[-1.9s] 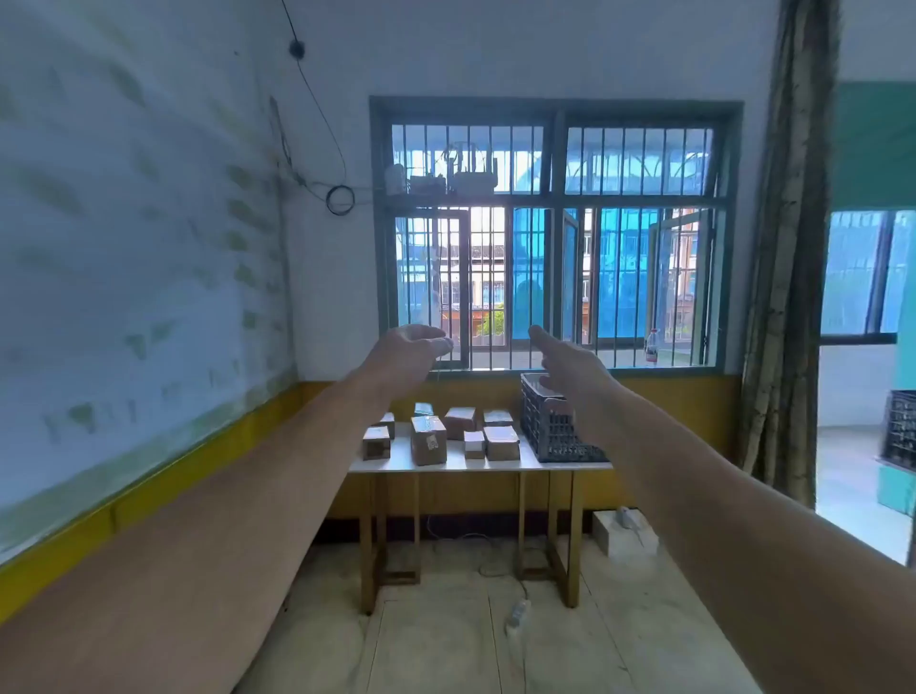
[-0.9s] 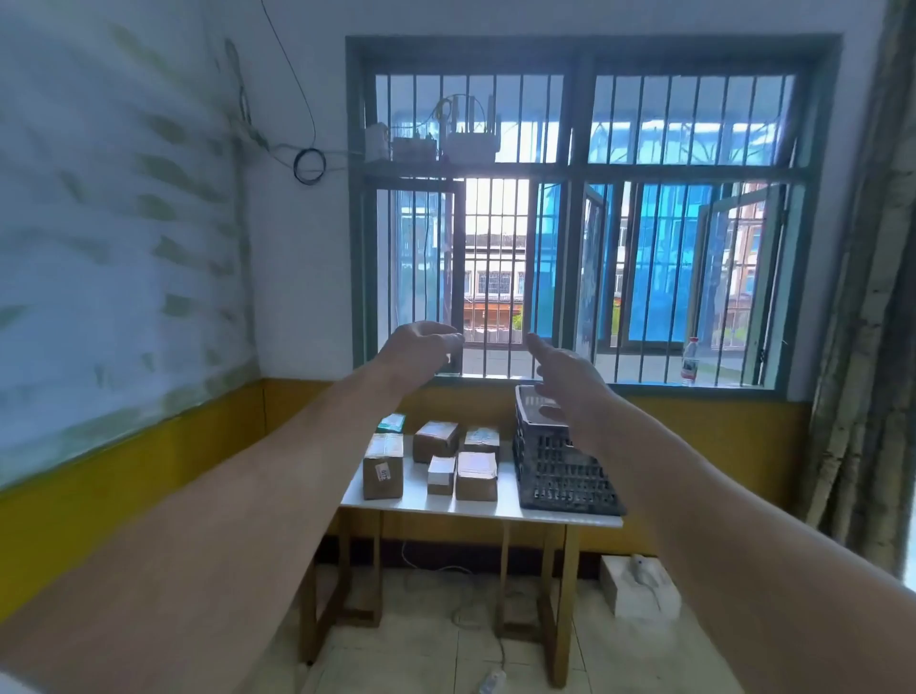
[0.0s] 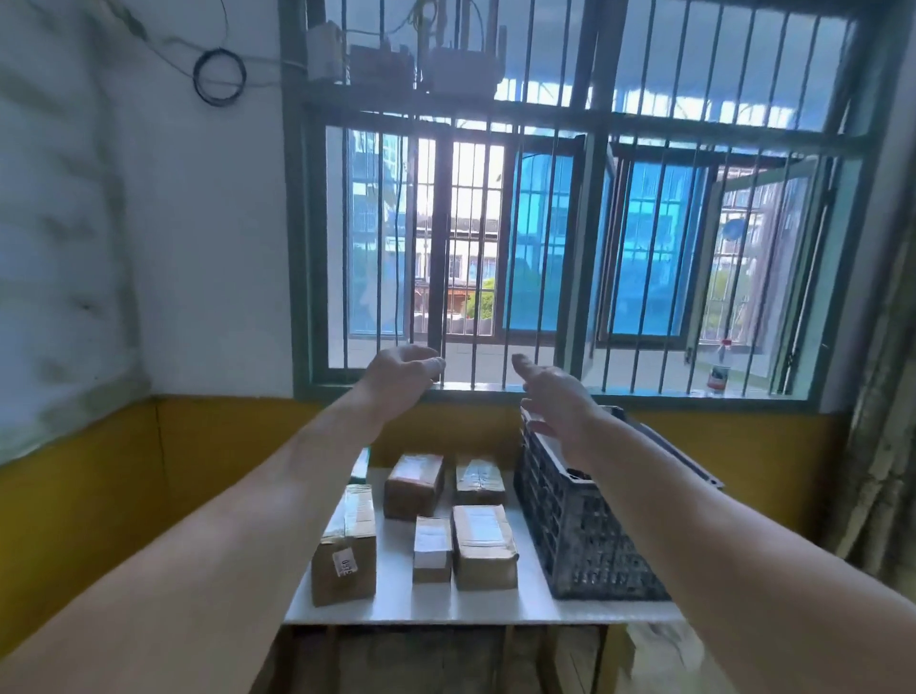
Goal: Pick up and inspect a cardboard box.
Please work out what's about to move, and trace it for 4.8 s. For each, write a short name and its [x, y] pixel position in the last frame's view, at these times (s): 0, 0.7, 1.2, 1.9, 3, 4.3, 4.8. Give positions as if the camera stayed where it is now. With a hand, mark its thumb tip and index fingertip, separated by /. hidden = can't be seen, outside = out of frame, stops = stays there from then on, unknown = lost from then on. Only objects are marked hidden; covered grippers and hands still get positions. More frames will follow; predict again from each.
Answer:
brown cardboard box with orange print and a slanted label: [479, 482] [479, 482] [479, 482] [479, 482] [481, 476] [476, 412] [473, 424]
left hand: [442, 356]/[441, 351] [472, 353]/[474, 352] [468, 354]/[469, 356] [460, 395]/[459, 398] [466, 465]/[460, 470] [469, 420]/[450, 412] [466, 429]/[452, 422]
right hand: [513, 354]/[515, 373] [511, 352]/[513, 363] [495, 352]/[500, 362] [486, 393]/[493, 404] [496, 463]/[504, 474] [492, 420]/[497, 413] [484, 429]/[490, 422]

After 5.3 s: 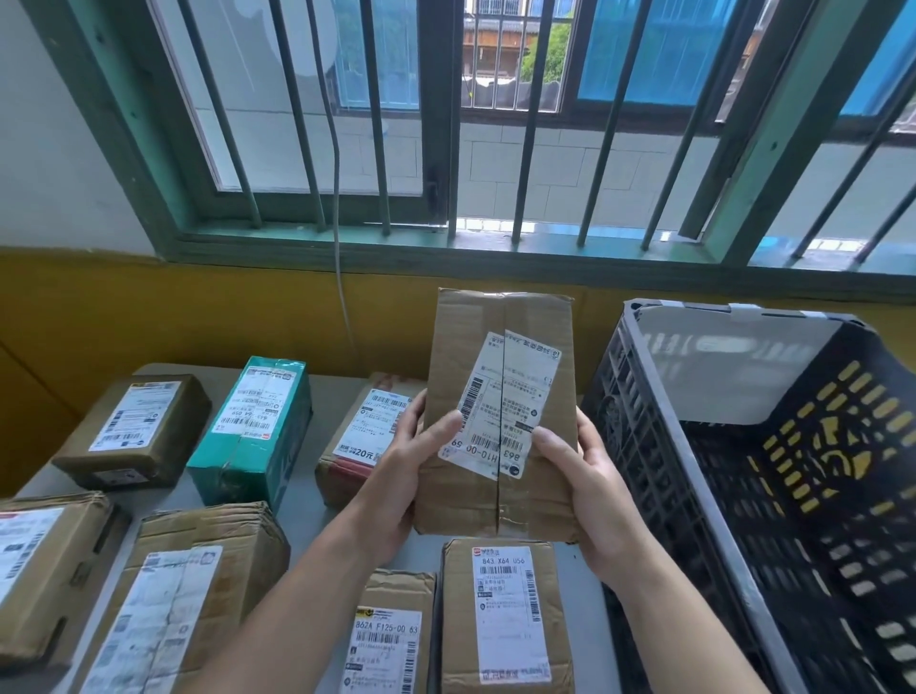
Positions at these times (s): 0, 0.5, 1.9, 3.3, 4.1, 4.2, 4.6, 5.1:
brown cardboard box with orange print and a slanted label: [499, 415] [502, 434] [493, 517] [511, 453] [514, 458] [517, 455] [523, 448] [517, 456]
left hand: [474, 420]/[439, 387] [474, 415]/[439, 391] [456, 408]/[455, 408] [458, 408]/[457, 366] [457, 386]/[479, 380] [462, 381]/[481, 381] [450, 368]/[485, 381] [463, 386]/[472, 363]
right hand: [530, 435]/[545, 397] [533, 430]/[544, 401] [514, 420]/[534, 392] [553, 410]/[545, 372] [551, 403]/[545, 388] [552, 401]/[546, 390] [553, 384]/[547, 393] [573, 376]/[540, 383]

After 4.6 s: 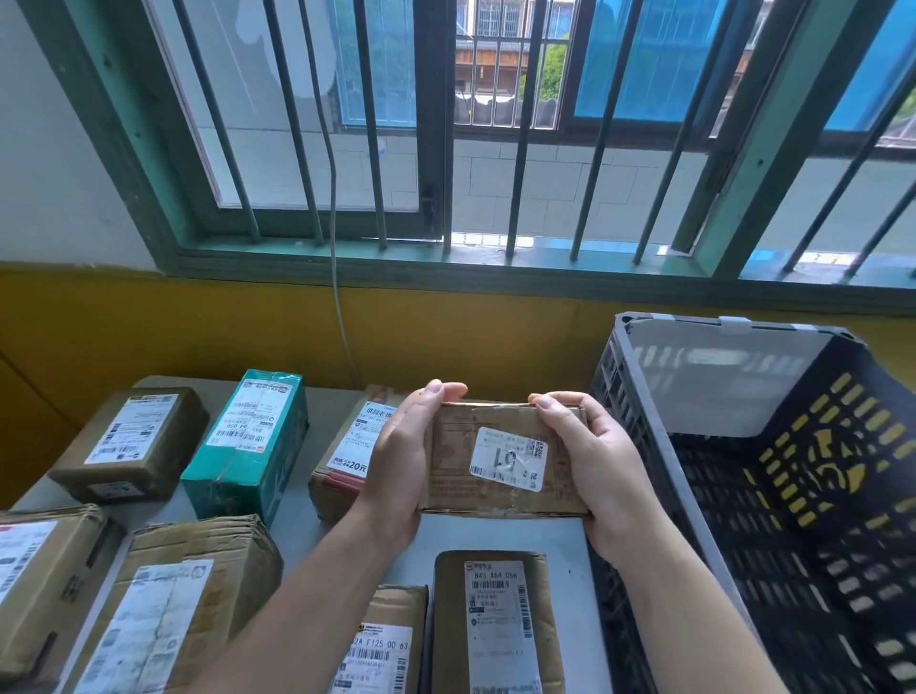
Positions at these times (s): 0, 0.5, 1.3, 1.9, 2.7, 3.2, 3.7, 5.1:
brown cardboard box with orange print and a slanted label: [505, 459] [500, 467] [495, 453] [501, 463] [499, 493] [495, 511] [496, 518] [492, 491]
left hand: [438, 381]/[472, 393] [450, 399]/[460, 376] [461, 446]/[449, 389] [467, 446]/[451, 405] [454, 421]/[440, 402] [446, 412]/[431, 406] [443, 399]/[434, 392] [486, 406]/[426, 378]
right hand: [538, 396]/[534, 405] [558, 389]/[528, 396] [539, 423]/[530, 406] [534, 423]/[537, 406] [534, 415]/[524, 409] [531, 409]/[535, 411] [554, 400]/[542, 412] [526, 418]/[533, 394]

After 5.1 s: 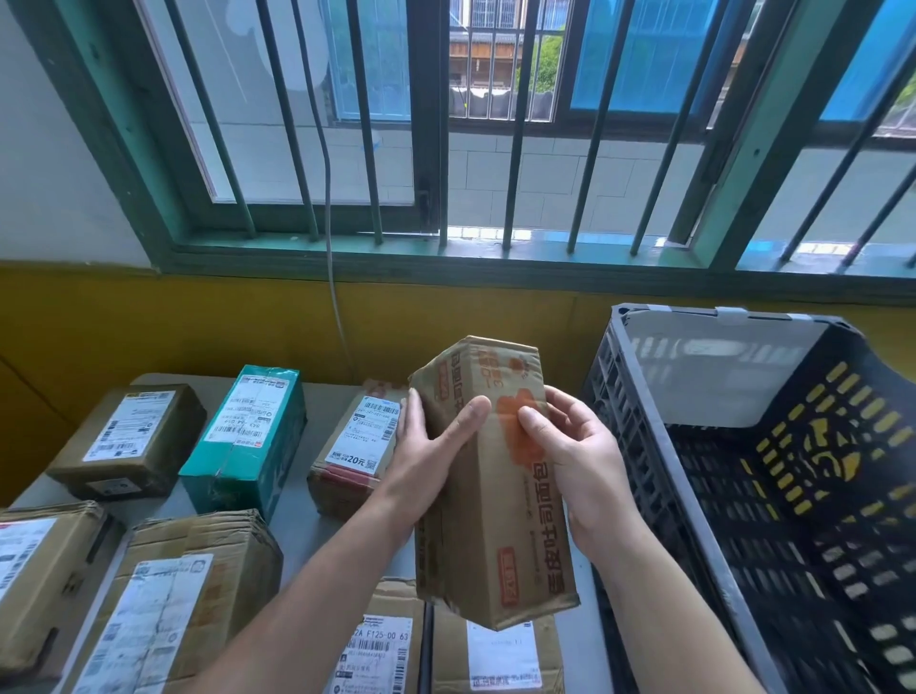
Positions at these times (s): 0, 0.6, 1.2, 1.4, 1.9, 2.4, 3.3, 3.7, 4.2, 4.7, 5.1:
brown cardboard box with orange print and a slanted label: [490, 482] [496, 478] [495, 483] [492, 476] [493, 472] [497, 456] [499, 434] [499, 430] [502, 424] [500, 437] [503, 454]
left hand: [483, 398]/[423, 372] [496, 410]/[463, 370] [498, 398]/[464, 361] [488, 393]/[465, 357] [492, 380]/[463, 347] [483, 369]/[466, 351] [490, 410]/[469, 363] [488, 407]/[468, 354] [493, 411]/[469, 354] [477, 390]/[469, 356] [468, 384]/[479, 377]
right hand: [523, 410]/[530, 386] [510, 410]/[522, 370] [523, 401]/[530, 376] [532, 389]/[536, 371] [531, 384]/[534, 370] [554, 380]/[538, 370] [527, 412]/[533, 395] [526, 414]/[531, 387] [527, 420]/[530, 381] [525, 426]/[531, 366] [520, 392]/[534, 370]

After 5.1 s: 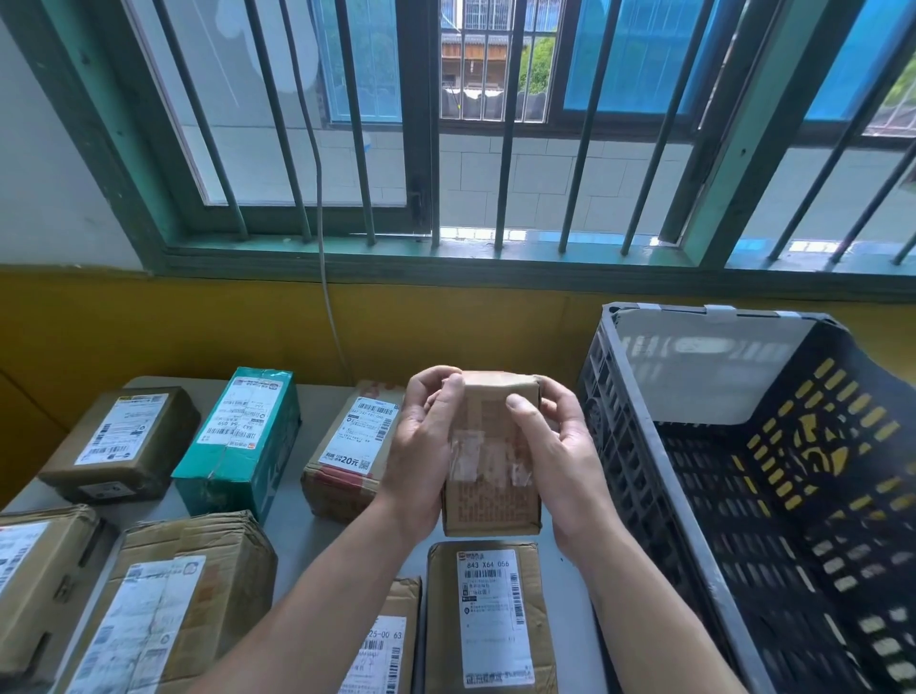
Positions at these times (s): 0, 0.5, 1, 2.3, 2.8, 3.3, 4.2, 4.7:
brown cardboard box with orange print and a slanted label: [492, 452] [491, 455] [490, 436] [495, 453] [486, 460] [496, 461] [507, 445] [512, 432]
left hand: [458, 383]/[468, 376] [478, 403]/[462, 365] [472, 409]/[458, 378] [469, 404]/[466, 389] [474, 402]/[461, 397] [506, 420]/[449, 388] [458, 405]/[456, 410] [478, 426]/[463, 412]
right hand: [509, 391]/[523, 369] [529, 390]/[526, 396] [529, 409]/[527, 396] [529, 404]/[533, 419] [534, 405]/[521, 417] [508, 414]/[556, 389] [536, 435]/[563, 422] [547, 429]/[561, 409]

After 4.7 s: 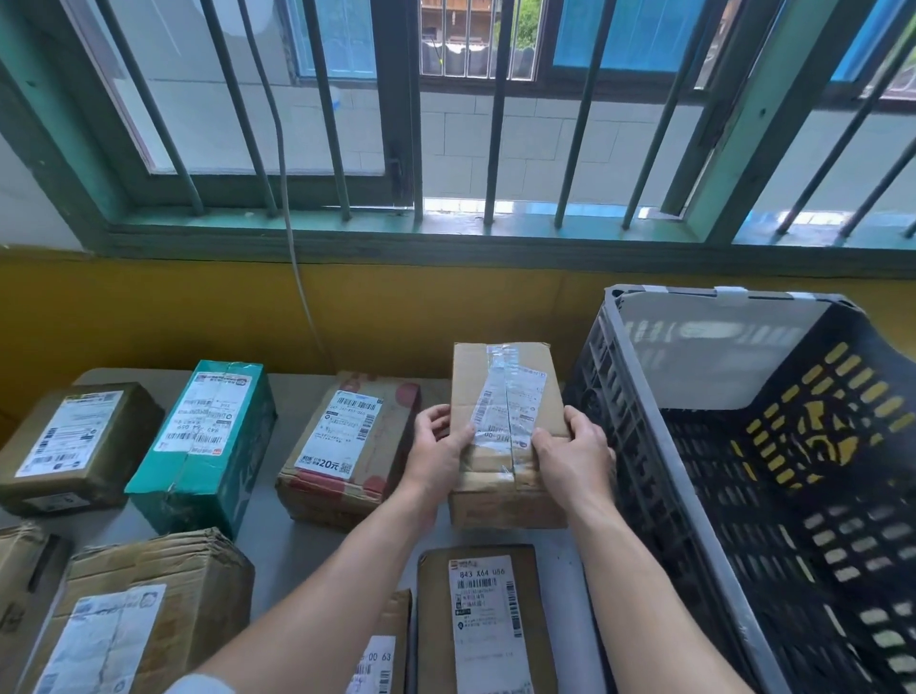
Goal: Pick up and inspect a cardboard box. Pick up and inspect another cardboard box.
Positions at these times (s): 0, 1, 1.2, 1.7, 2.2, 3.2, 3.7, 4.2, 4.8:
brown cardboard box with orange print and a slanted label: [508, 434] [502, 451] [501, 453] [509, 454] stops
cardboard box with red tape and red circles: [348, 451] [348, 451] [348, 451] [348, 451] [348, 451] [360, 427] [377, 432] [397, 438] [357, 430]
left hand: [469, 425]/[453, 409] [473, 463]/[460, 436] [471, 469]/[459, 443] [444, 451]/[448, 436] [339, 421]/[334, 400] [317, 425]/[310, 414] [346, 438]/[344, 412] [349, 443]/[368, 413] [312, 446]/[326, 409]
right hand: [545, 429]/[560, 405] [532, 463]/[547, 436] [531, 467]/[548, 443] [498, 445]/[495, 424] [394, 465]/[415, 445] [388, 441]/[410, 419] [422, 447]/[437, 420] [448, 452]/[438, 432] [391, 462]/[414, 428]

